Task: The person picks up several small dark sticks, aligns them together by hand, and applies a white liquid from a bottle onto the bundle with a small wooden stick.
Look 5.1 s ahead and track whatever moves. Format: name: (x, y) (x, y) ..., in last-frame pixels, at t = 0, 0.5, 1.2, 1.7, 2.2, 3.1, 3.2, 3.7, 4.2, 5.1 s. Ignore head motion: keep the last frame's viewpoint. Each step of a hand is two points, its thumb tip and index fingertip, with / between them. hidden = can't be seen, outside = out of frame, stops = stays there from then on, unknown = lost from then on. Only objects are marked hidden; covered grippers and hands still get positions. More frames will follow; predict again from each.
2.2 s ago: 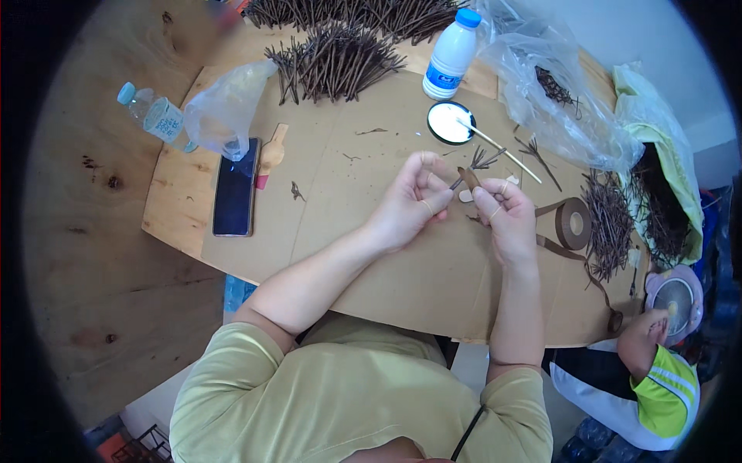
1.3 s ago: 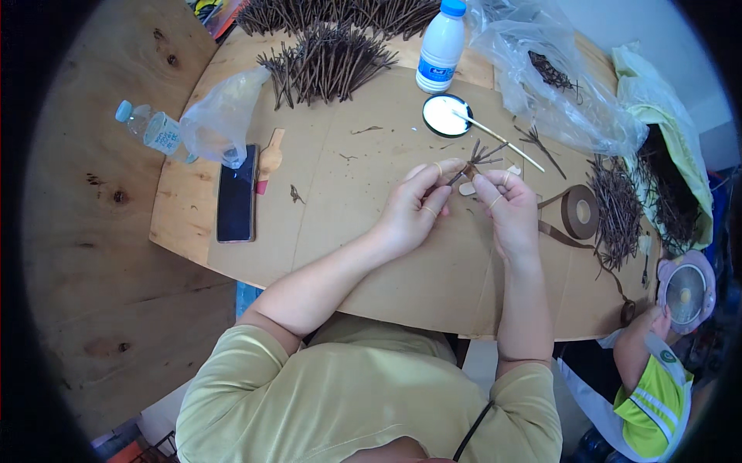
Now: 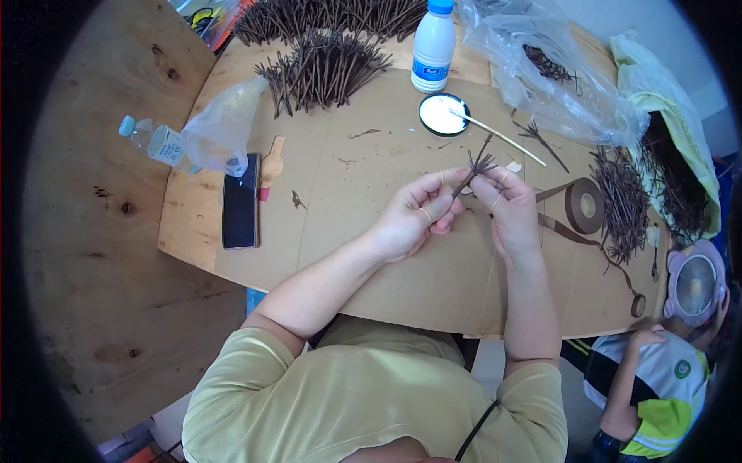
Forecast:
dark branched twig bundle: (471, 176) (466, 179) (458, 170) (465, 176) (469, 177) (471, 185) (471, 189) (451, 211) (503, 207) (498, 207)
brown tape strip on a roll: (478, 185) (474, 189) (469, 182) (474, 186) (475, 188) (482, 195) (479, 196) (462, 212) (509, 218) (506, 214)
left hand: (452, 199)/(464, 174) (445, 199)/(464, 185) (445, 187)/(449, 173) (450, 195)/(459, 184) (453, 196)/(462, 186) (458, 204)/(469, 185) (462, 210)/(472, 191) (465, 194)/(470, 181) (505, 185)/(522, 172) (512, 201)/(497, 201)
right hand: (477, 183)/(474, 165) (477, 186)/(472, 176) (467, 176)/(464, 173) (471, 184)/(471, 176) (474, 182)/(474, 174) (485, 182)/(483, 174) (479, 186)/(477, 178) (470, 211)/(468, 206) (510, 216)/(498, 208) (507, 217)/(507, 217)

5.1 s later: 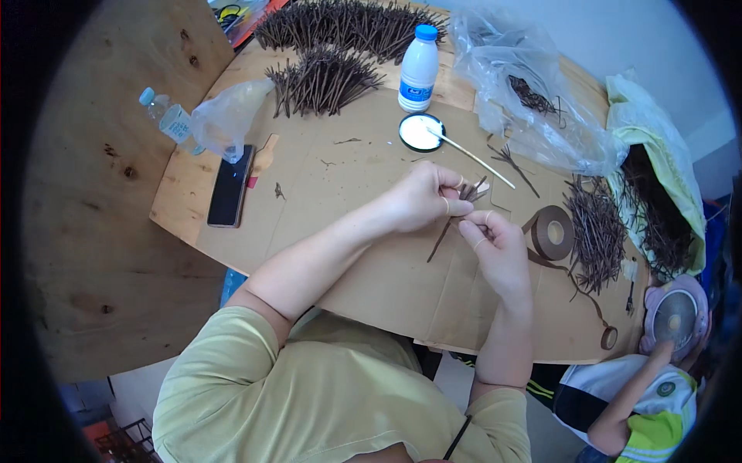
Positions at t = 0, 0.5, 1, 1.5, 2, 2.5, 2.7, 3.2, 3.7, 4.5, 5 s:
dark branched twig bundle: (456, 215) (475, 222) (461, 220) (422, 211) (447, 216) (450, 216) (438, 212) (443, 218) (450, 214) (434, 195) (433, 197)
brown tape strip on a roll: (464, 223) (483, 232) (470, 228) (438, 220) (454, 225) (457, 230) (450, 225) (450, 232) (449, 231) (439, 218) (442, 217)
left hand: (469, 211)/(455, 209) (485, 203)/(497, 173) (477, 206)/(480, 190) (439, 201)/(430, 186) (448, 186)/(474, 179) (467, 205)/(468, 186) (453, 204)/(452, 188) (446, 197)/(458, 185) (451, 204)/(453, 191) (443, 187)/(441, 185) (439, 186)/(449, 171)
right hand: (464, 226)/(465, 227) (481, 227)/(474, 221) (464, 222)/(460, 221) (443, 225)/(444, 213) (454, 225)/(446, 212) (453, 220)/(452, 218) (449, 228)/(448, 218) (449, 235)/(443, 220) (445, 228)/(444, 225) stops

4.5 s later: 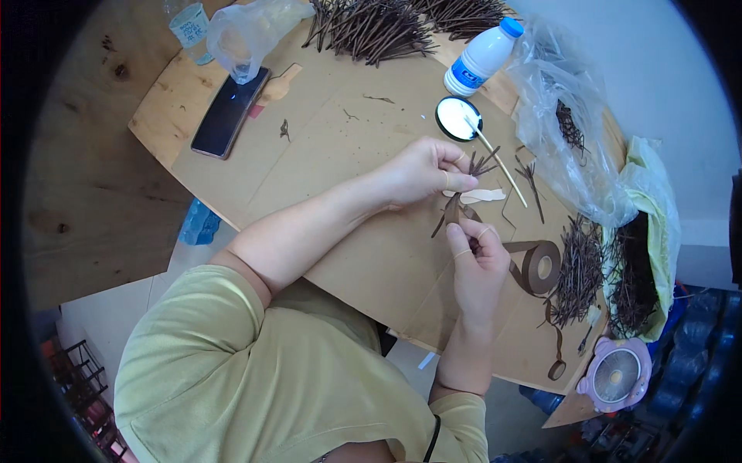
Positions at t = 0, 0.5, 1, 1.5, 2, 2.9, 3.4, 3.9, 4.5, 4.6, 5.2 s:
dark branched twig bundle: (460, 191) (458, 193) (464, 203) (466, 199) (471, 201) (471, 191) (476, 189) (478, 192) (484, 192) stops
brown tape strip on a roll: (458, 216) (460, 216) (456, 226) (458, 222) (457, 234) stops
left hand: (473, 186)/(470, 183) (470, 185)/(482, 172) (475, 186)/(492, 174) (473, 199)/(473, 190) (475, 191)/(486, 186) (472, 197)/(487, 191) (474, 204)/(484, 194) (475, 198)/(484, 194) (476, 206)/(491, 200) stops

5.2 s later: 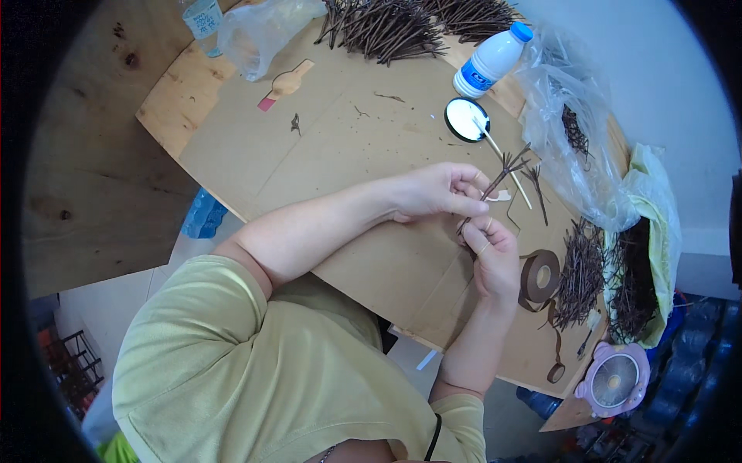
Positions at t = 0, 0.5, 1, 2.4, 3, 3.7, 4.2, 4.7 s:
dark branched twig bundle: (492, 186) (488, 187) (388, 223) (383, 186) (381, 184) (386, 185) (417, 180) (387, 140)
thin wooden glue stick: (506, 163) (506, 163) (506, 163) (481, 167) (484, 176) (503, 140) stops
brown tape strip on a roll: (466, 233) (468, 235) (455, 223) (470, 187) (471, 187) (453, 177) (460, 189) (451, 196)
left hand: (483, 206)/(493, 201) (480, 202)/(499, 197) (441, 219)/(446, 212) (425, 160)/(434, 164) (424, 160)/(434, 166) (422, 160)/(430, 164) (438, 181)/(451, 173) (427, 151)/(435, 143)
right hand: (467, 230)/(463, 222) (463, 233)/(464, 225) (456, 229)/(460, 215) (482, 175)/(481, 167) (490, 182)/(478, 172) (442, 174)/(441, 171) (456, 187)/(451, 190) (451, 198)/(450, 193)

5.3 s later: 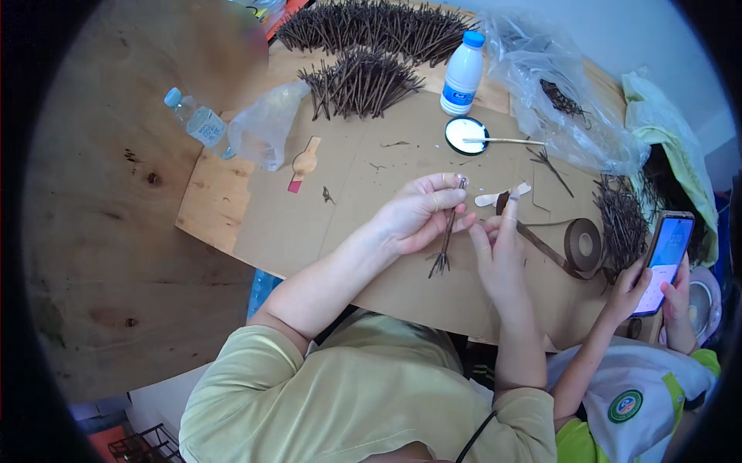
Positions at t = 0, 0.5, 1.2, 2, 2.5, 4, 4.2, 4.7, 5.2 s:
dark branched twig bundle: (449, 230) (466, 236) (474, 244) (479, 249) (338, 73) hidden hidden hidden hidden
dark branched twig bundle: (553, 171) (553, 171) (553, 171) (553, 171) (553, 171) (420, 154) (424, 149) (430, 150) (443, 149)
thin wooden glue stick: (506, 141) (506, 141) (506, 141) (506, 141) (506, 141) (502, 137) (511, 144) (517, 148) (515, 160)
brown tape strip on a roll: (508, 208) (505, 222) (510, 223) (514, 234) (504, 217) (467, 225) stops
left hand: (461, 190)/(466, 183) (477, 197)/(475, 190) (487, 212)/(486, 201) (489, 234)/(501, 225) (318, 89)/(338, 75) (422, 159)/(433, 156) (419, 159)/(428, 151) (424, 160)/(422, 153) (434, 158)/(436, 151)
right hand: (476, 230)/(514, 194) (465, 251)/(497, 215) (475, 261)/(477, 225) (487, 264)/(480, 224) (465, 250)/(486, 215) (503, 143)/(503, 137) (505, 143)/(506, 137) (516, 150)/(510, 145) (511, 161)/(513, 158)

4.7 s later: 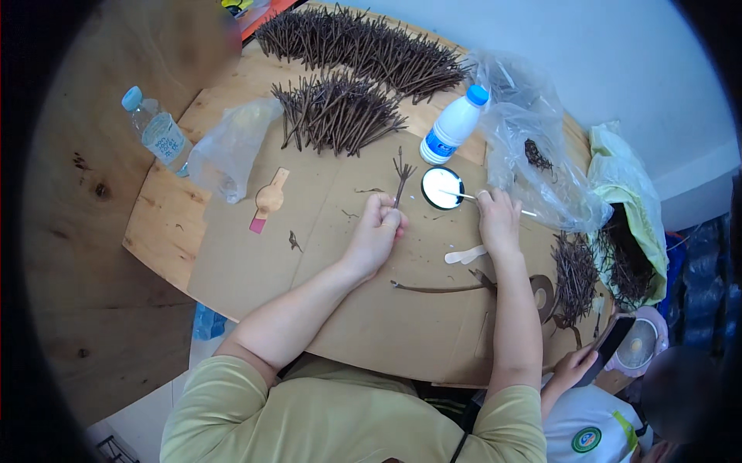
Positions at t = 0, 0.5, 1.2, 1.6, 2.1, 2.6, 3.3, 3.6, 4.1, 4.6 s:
dark branched twig bundle: (399, 192) (411, 192) (424, 206) (423, 209) (418, 202) (404, 185) (439, 230) (438, 240) (439, 240) (443, 246)
thin wooden glue stick: (488, 203) (484, 215) (468, 219) (465, 222) (477, 218) stops
brown tape strip on a roll: (443, 288) (443, 288) (443, 288) (443, 288) (443, 288) (443, 288) (446, 258) (457, 250) (459, 250) (462, 255)
left hand: (399, 212)/(397, 203) (410, 210)/(411, 202) (419, 216)/(426, 214) (419, 215)/(427, 214) (415, 211)/(421, 209) (402, 199)/(406, 199) (431, 244)/(436, 235) (433, 249)/(436, 233) (434, 256)/(445, 233) (435, 263)/(448, 243)
right hand: (488, 206)/(482, 199) (481, 216)/(484, 212) (470, 222)/(471, 218) (468, 225)/(467, 220) (476, 220)/(479, 214) (442, 273)/(442, 257) (450, 262)/(449, 256) (458, 253)/(458, 247) stops

